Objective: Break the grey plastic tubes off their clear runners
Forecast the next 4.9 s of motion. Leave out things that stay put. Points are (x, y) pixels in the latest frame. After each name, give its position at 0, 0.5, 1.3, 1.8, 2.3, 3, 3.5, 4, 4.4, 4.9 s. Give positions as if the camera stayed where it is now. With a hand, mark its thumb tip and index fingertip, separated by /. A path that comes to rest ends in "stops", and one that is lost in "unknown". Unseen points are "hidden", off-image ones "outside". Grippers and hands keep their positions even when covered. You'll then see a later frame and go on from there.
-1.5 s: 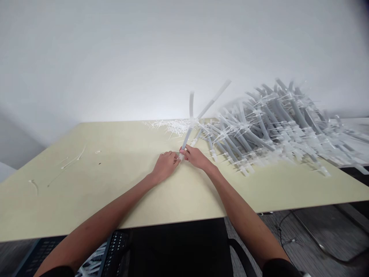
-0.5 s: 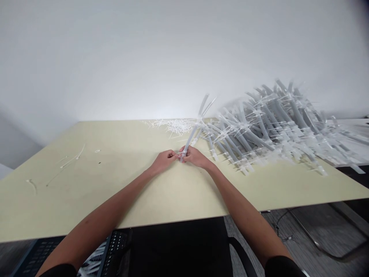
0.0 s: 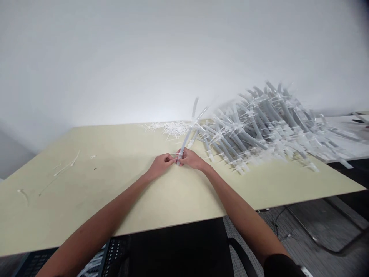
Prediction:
Y-shaped grey tube assembly with clear connectors: (191, 129) (184, 127) (184, 128) (184, 126) (185, 128) stops

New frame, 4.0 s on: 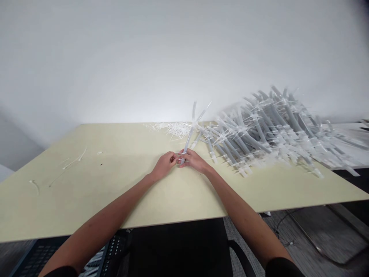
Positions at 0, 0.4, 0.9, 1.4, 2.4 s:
Y-shaped grey tube assembly with clear connectors: (193, 129) (193, 129) (191, 130) (201, 134) (203, 135)

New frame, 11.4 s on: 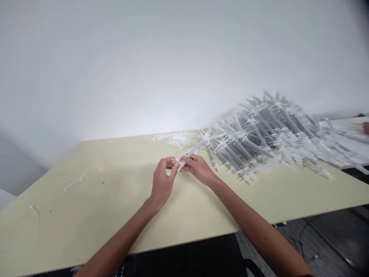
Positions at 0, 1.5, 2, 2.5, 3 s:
Y-shaped grey tube assembly with clear connectors: (202, 142) (178, 160) (191, 170) (192, 171) (192, 174)
left hand: (177, 165)/(176, 161) (176, 156)/(182, 156) (189, 165)/(192, 165) (185, 162)/(188, 165) (185, 168)/(183, 174)
right hand: (185, 157)/(182, 160) (183, 205)/(187, 204) (193, 162)/(187, 157) (194, 166)/(187, 162) (193, 167)/(190, 168)

